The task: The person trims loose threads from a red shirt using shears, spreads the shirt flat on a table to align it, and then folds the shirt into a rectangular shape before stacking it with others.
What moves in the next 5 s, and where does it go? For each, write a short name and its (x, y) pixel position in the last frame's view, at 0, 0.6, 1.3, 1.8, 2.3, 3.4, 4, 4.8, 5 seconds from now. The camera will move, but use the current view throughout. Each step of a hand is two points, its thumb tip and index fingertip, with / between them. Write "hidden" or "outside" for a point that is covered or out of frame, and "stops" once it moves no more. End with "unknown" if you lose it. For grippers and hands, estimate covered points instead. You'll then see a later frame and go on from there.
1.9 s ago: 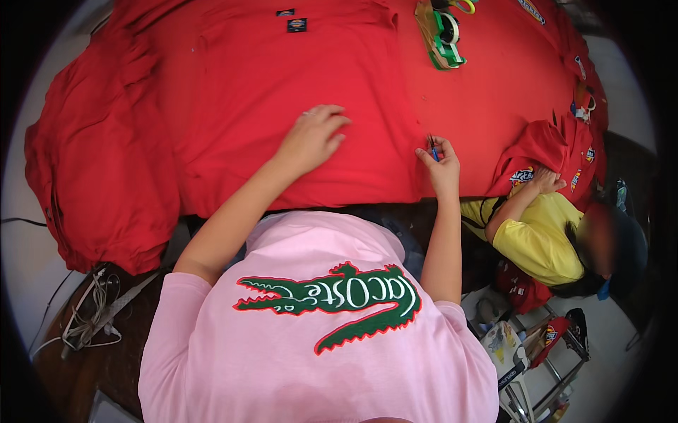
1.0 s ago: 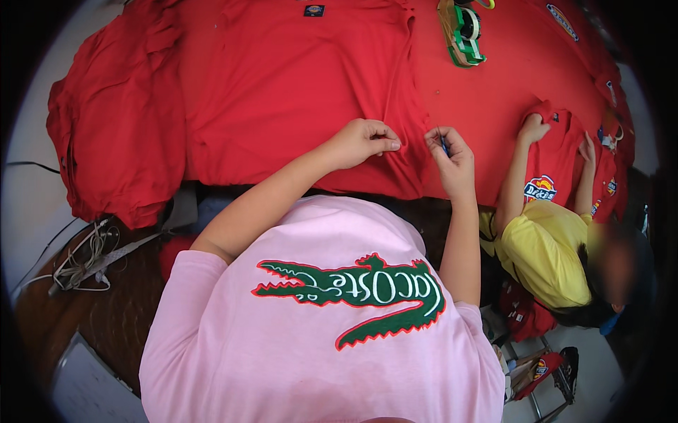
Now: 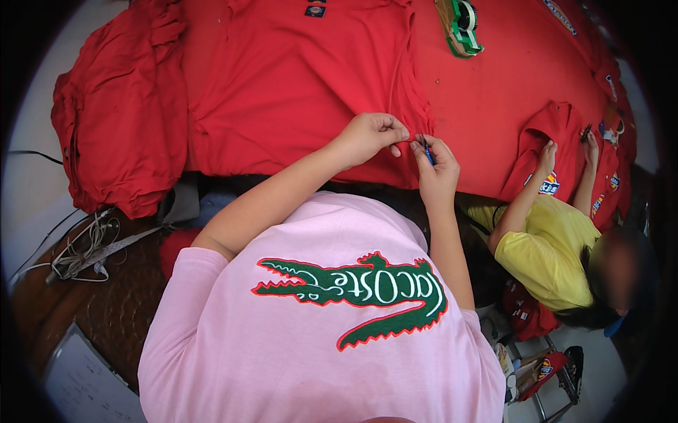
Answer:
red sleeveless Dickies shirt: (307, 90) (309, 88) (309, 89) (309, 90) (309, 89) (307, 88) (314, 86) (290, 100) (283, 113)
blue thread snips: (427, 150) (424, 149) (424, 147) (425, 147) (422, 143) (440, 146) (457, 48) (382, 35) (363, 43)
left hand: (405, 132)/(407, 136) (402, 129)/(405, 135) (405, 129)/(409, 135) (407, 130)/(411, 135) (406, 128)/(409, 134) (412, 130)/(415, 135) (267, 47)/(268, 42) (353, 33)/(353, 26) (336, 47)/(338, 34)
right hand: (415, 146)/(420, 138) (414, 147)/(421, 147) (413, 145)/(412, 145) (414, 146)/(416, 147) (413, 142)/(416, 143) (422, 136)/(424, 131) (451, 41)/(441, 43) (369, 32)/(372, 35) (346, 45)/(350, 44)

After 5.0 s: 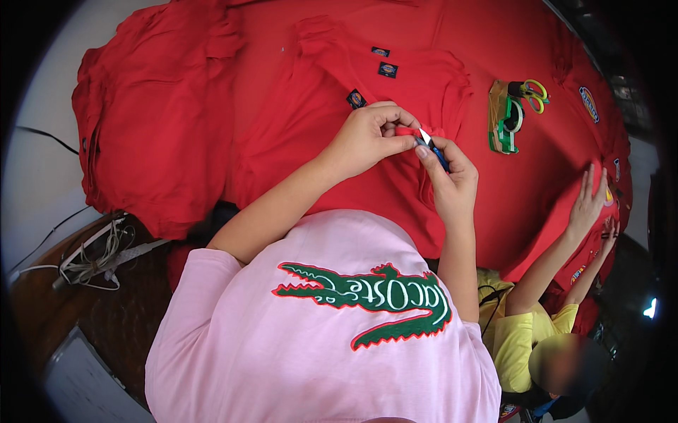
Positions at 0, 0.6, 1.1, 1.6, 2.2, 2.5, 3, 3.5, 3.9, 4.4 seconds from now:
red sleeveless Dickies shirt: (339, 182) (339, 185) (337, 186) (340, 187) (360, 175) (364, 180) (353, 230) (371, 127) (361, 111) (365, 117)
blue thread snips: (434, 150) (442, 141) (441, 149) (441, 143) (482, 203) (445, 225) (499, 290) (573, 150) (436, 221) (475, 225)
left hand: (410, 144)/(413, 130) (405, 155)/(407, 141) (385, 139)/(378, 141) (381, 132)/(371, 139) (269, 161)/(262, 150) (292, 178)/(282, 167) (213, 234)/(210, 230) (230, 11)/outside (257, 174)/(256, 163) (308, 164)/(303, 161)
right hand: (421, 149)/(421, 145) (437, 144)/(438, 140) (424, 136)/(434, 138) (424, 132)/(433, 131) (477, 189)/(486, 185) (435, 216)/(442, 225) (489, 289)/(493, 284) (563, 124)/(556, 118) (431, 212)/(435, 199) (473, 220)/(474, 211)

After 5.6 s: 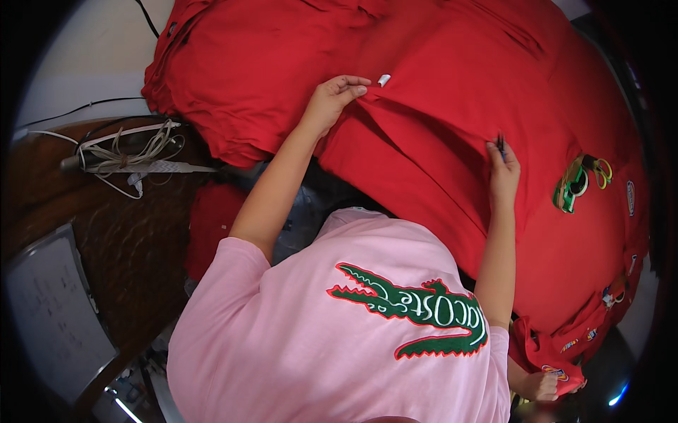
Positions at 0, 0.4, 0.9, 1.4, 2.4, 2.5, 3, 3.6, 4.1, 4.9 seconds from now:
red sleeveless Dickies shirt: (450, 111) (457, 102) (474, 108) (494, 121) (548, 253) (516, 241) (489, 271) (544, 92) (522, 116) (535, 191)
blue thread snips: (500, 146) (523, 146) (539, 192) (524, 254) stops
left hand: (362, 88)/(368, 83) (378, 103)/(387, 89) (370, 102)/(380, 87) (437, 133)/(450, 119) (510, 133)/(530, 118) (533, 126)/(563, 127) (548, 347)/(548, 359) outside (341, 68)/(342, 46) (344, 48)/(320, 68)
right hand: (491, 144)/(489, 141) (516, 142)/(511, 142) (534, 188)/(541, 185) (503, 217)/(529, 207) (606, 305)/(624, 271) (583, 259)/(586, 233) (565, 215)/(558, 206) (629, 238)/(623, 222) (608, 249)/(606, 245) (632, 280)/(629, 263)

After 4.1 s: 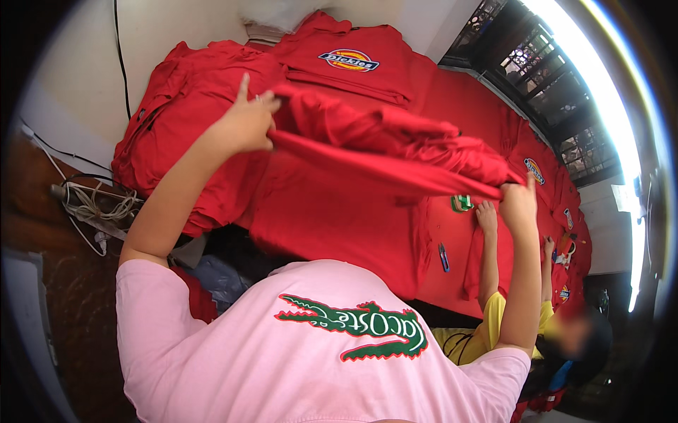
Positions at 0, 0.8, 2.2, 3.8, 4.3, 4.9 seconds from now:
red sleeveless Dickies shirt: (387, 143) (401, 170) (338, 199) (430, 132) (411, 136) (391, 140)
left hand: (266, 147)/(266, 132) (272, 123)/(257, 141) (309, 210)/(316, 191) (171, 24)/(173, 22) unknown
right hand: (506, 197)/(504, 197) (532, 188)/(522, 182) (404, 158)/(369, 150) (611, 226)/(624, 204) unknown

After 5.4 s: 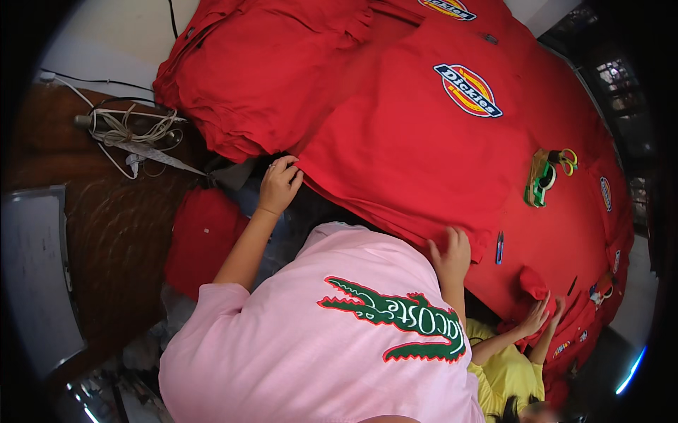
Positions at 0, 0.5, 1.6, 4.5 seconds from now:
red sleeveless Dickies shirt: (418, 143) (416, 150) (428, 159) (490, 85)
left hand: (302, 173)/(297, 169) (307, 174)/(299, 160) (331, 192)/(337, 190) unknown
right hand: (437, 238)/(449, 230) (423, 225)/(432, 220) (491, 272)/(491, 268) unknown

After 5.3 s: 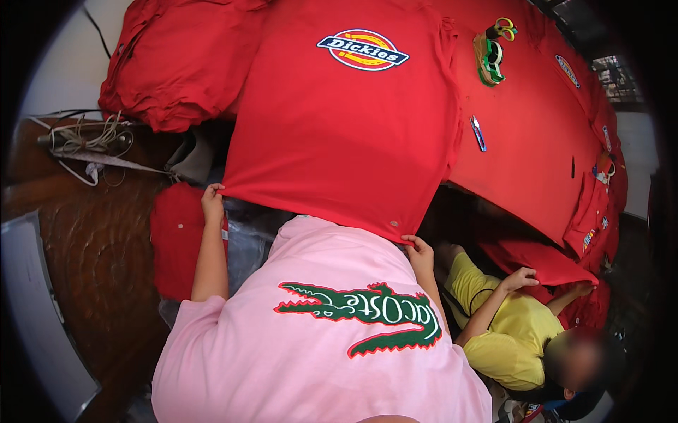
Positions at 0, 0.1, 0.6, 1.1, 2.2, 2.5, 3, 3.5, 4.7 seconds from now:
red sleeveless Dickies shirt: (344, 111) (342, 110) (349, 82) (356, 74) (365, 62) (369, 44) (367, 34) (364, 36) (345, 43)
blue thread snips: (478, 133) (478, 133) (478, 133) (478, 133) (478, 133) (478, 133) hidden hidden (422, 6)
left hand: (221, 194)/(224, 188) (221, 192)/(226, 187) (329, 97)/(336, 70) (310, 10)/(299, 6) (402, 7)/(406, 9) outside outside (406, 5)/outside (402, 15)/(406, 15)
right hand: (406, 246)/(402, 241) (404, 246)/(403, 245) (359, 108)/(363, 82) (440, 50)/(445, 45) (441, 37)/(445, 39) (442, 16)/(436, 26) outside (458, 66)/(460, 66) (414, 10)/(416, 16)

